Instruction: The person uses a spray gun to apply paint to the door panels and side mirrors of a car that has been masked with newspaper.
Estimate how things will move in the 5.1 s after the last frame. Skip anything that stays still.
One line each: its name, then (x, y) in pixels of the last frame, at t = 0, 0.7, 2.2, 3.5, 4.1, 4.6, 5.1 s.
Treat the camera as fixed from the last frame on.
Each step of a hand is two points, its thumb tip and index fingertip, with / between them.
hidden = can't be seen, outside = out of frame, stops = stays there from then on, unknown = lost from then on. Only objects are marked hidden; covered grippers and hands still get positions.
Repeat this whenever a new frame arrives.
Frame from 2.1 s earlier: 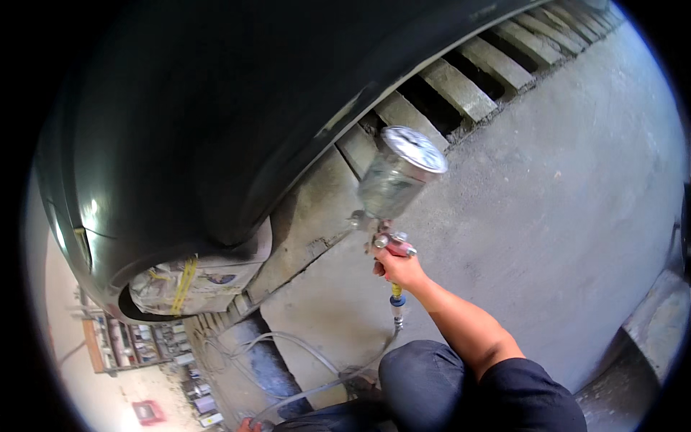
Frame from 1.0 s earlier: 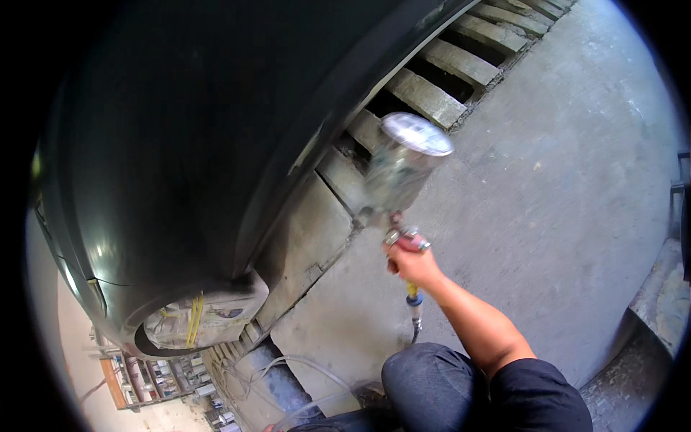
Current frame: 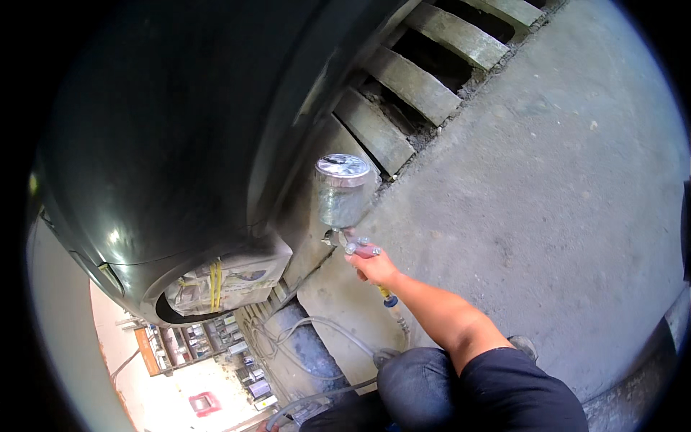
spray gun with metal cup: (348, 221) (605, 128) (545, 67) (512, 100) (607, 70) (320, 256) hidden
gray air hose: (340, 391) (384, 311) (390, 320) (378, 325) (377, 317) (367, 348) (402, 300)
left hand: (274, 424)/(275, 425) (300, 370)/(293, 372) (316, 361)/(310, 361) (310, 365)/(306, 366) (313, 364)/(312, 365) (322, 383)/(320, 385) (342, 346)/(340, 344)
right hand: (350, 254)/(356, 256) (553, 156)/(550, 144) (522, 143)/(522, 154) (469, 189)/(479, 186) (540, 135)/(533, 133) (347, 292)/(328, 276) (532, 198)/(541, 143)

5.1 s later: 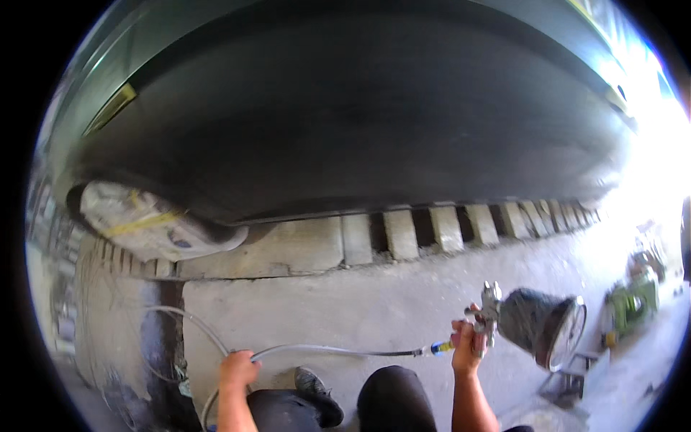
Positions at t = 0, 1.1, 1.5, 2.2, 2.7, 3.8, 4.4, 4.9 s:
spray gun with metal cup: (513, 324) (567, 274) (518, 261) (515, 270) (556, 268) (547, 260) (470, 250) (564, 275)
gray air hose: (329, 349) (394, 299) (355, 343) (338, 334) (361, 314) (371, 287) (298, 350) (397, 293)
left hand: (260, 364)/(253, 361) (320, 317)/(306, 312) (289, 334)/(275, 330) (274, 341)/(259, 337) (288, 333)/(273, 335) (306, 321)/(297, 331) (229, 373)/(212, 371) (337, 317)/(326, 328)
right hand: (466, 323)/(472, 311) (548, 273)/(545, 277) (502, 281)/(499, 286) (499, 286)/(498, 288) (539, 270)/(535, 273) (534, 256)/(528, 259) (462, 263)/(456, 269) (547, 271)/(542, 272)

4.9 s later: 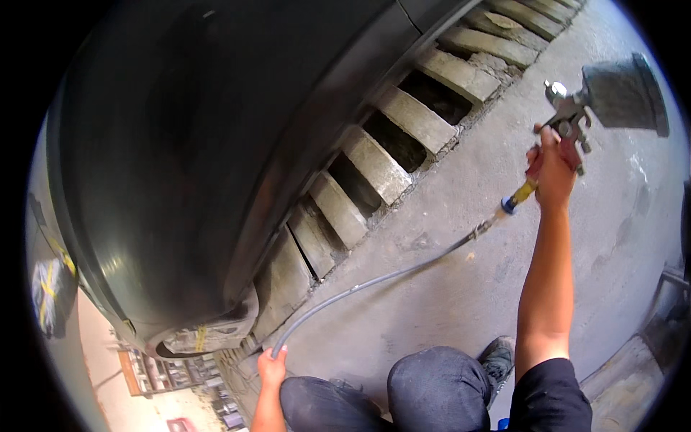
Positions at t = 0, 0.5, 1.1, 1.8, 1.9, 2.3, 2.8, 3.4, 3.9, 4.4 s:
spray gun with metal cup: (585, 113) (481, 174) (562, 157) (562, 136) (516, 183) (588, 106) (458, 167) (297, 329) (593, 28) (328, 336)
gray air hose: (365, 285) (357, 331) (387, 308) (375, 294) (367, 309) (384, 289) (337, 342) (303, 394) (368, 327) (306, 371)
left hand: (283, 349)/(278, 360) (282, 357)/(277, 365) (304, 345)/(296, 352) (301, 356)/(296, 360) (299, 362)/(293, 366) (313, 356)/(308, 359) (311, 390)/(309, 393) (307, 417)/(305, 419) (314, 384)/(312, 383) (299, 407)/(296, 409)
right hand: (542, 132)/(536, 138) (450, 231)/(455, 243) (506, 209)/(504, 207) (496, 177)/(497, 174) (458, 235)/(457, 225) (513, 159)/(515, 148) (437, 230)/(435, 218) (302, 323)/(283, 316) (537, 105)/(538, 96) (305, 317)/(307, 317)

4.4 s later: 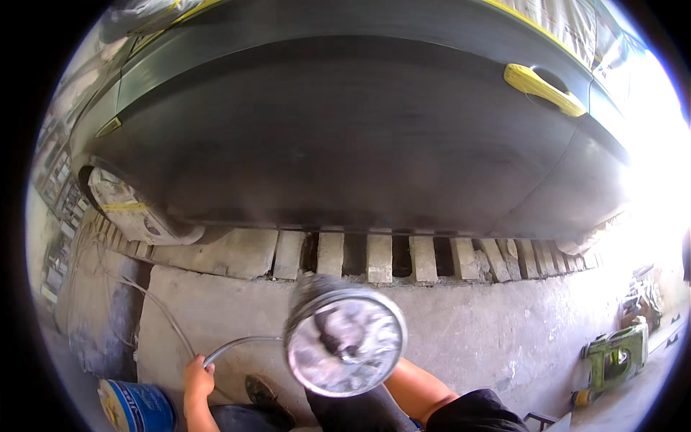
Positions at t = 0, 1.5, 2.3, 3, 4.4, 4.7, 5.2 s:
spray gun with metal cup: (340, 335) (166, 265) (403, 292) (539, 288) (366, 257) (508, 291) (125, 302)
gray air hose: (243, 340) (208, 333) (267, 314) (312, 306) (234, 321) (268, 359) (163, 383)
left hand: (212, 365)/(206, 364) (192, 365)/(187, 363) (214, 337)/(209, 334) (222, 328)/(217, 323) (190, 370)/(186, 368) (200, 399)/(196, 401) outside
right hand: (331, 314)/(331, 315) (207, 282)/(199, 256) (341, 291)/(347, 283) (486, 286)/(482, 293) (297, 259)/(294, 256) (368, 294)/(392, 271) (128, 286)/(136, 276)

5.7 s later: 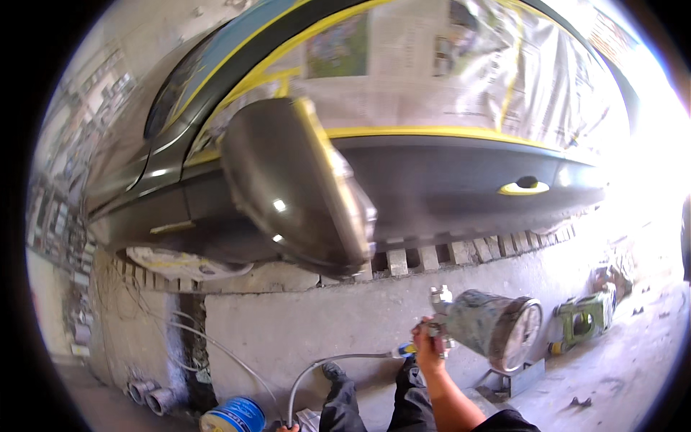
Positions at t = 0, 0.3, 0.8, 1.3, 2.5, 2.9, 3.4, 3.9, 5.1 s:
spray gun with metal cup: (475, 329) (470, 312) (518, 279) (534, 281) (588, 209) (604, 245) (532, 273) (561, 277) (575, 276)
gray air hose: (329, 359) (327, 368) (346, 358) (349, 357) (431, 356) (434, 347) (430, 380) (411, 355) (458, 334)
left hand: (298, 424)/(294, 431) (293, 423)/outside (315, 426)/outside outside (372, 399)/(355, 407) (397, 424)/(385, 429) (417, 428)/outside (405, 417)/(391, 428) (446, 391)/(434, 404)
right hand: (421, 327)/(424, 321) (425, 332)/(423, 332) (486, 299)/(486, 300) (507, 297)/(507, 298) (582, 245)/(579, 249) (588, 254)/(584, 255) (523, 295)/(521, 289) (547, 281)/(541, 279) (562, 284)/(562, 276)

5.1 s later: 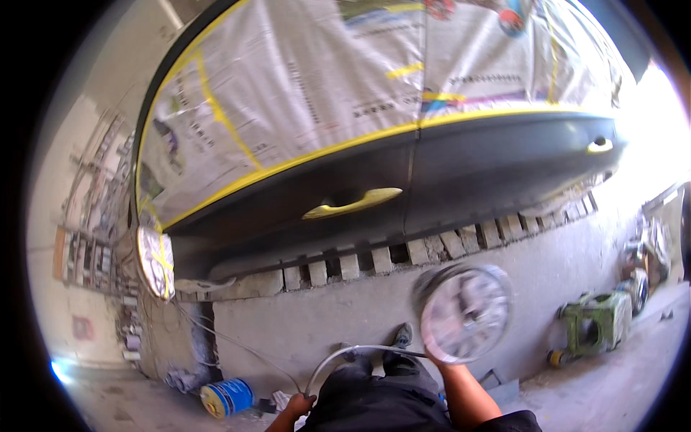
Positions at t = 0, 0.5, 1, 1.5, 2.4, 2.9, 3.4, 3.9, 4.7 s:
spray gun with metal cup: (461, 313) (415, 210) (486, 191) (341, 152) (268, 171) (578, 224) (519, 228) (548, 330) (516, 334)
gray air hose: (351, 348) (352, 346) (356, 349) (358, 350) (355, 357) (367, 339) (369, 342) (353, 334) (370, 359)
left hand: (316, 396)/(310, 404) (311, 400)/(309, 400) (300, 381)/(299, 386) (303, 384)/(302, 389) (305, 400)/(306, 400) (305, 379)/(302, 384) (311, 385)/(307, 386) (312, 379)/(308, 383) (336, 403)/(333, 402)
right hand: (426, 325)/(428, 313) (379, 286)/(386, 270) (448, 248)/(450, 255) (333, 230)/(351, 233) (270, 236)/(282, 236) (523, 264)/(518, 261) (477, 273)/(475, 274) (503, 337)/(503, 327) (463, 356)/(465, 338)

